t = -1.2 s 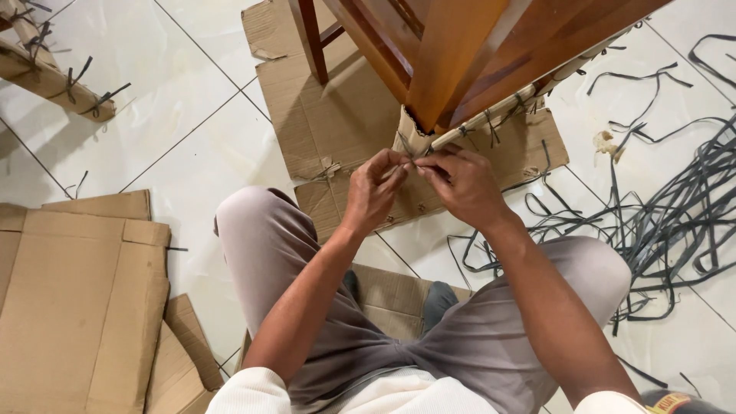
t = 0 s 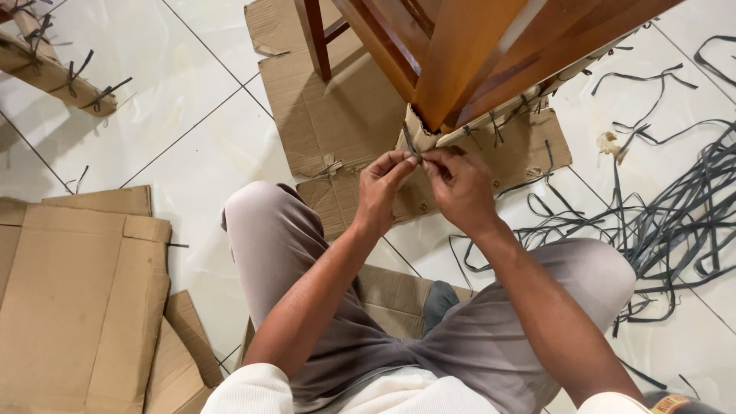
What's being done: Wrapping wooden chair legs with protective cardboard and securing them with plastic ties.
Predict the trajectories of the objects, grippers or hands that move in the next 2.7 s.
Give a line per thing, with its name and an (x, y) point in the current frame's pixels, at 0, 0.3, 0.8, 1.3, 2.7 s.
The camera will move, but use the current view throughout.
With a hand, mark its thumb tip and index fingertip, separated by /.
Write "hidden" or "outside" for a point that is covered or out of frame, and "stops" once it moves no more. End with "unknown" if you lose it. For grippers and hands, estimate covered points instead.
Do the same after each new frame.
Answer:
left hand: (410, 162)/(411, 159) (409, 167)/(411, 152) (411, 160)/(413, 159) (399, 151)/(402, 152) (416, 168)/(416, 159)
right hand: (426, 163)/(428, 156) (427, 166)/(423, 159) (435, 159)/(435, 152) (446, 146)/(450, 143) (429, 156)/(428, 146)

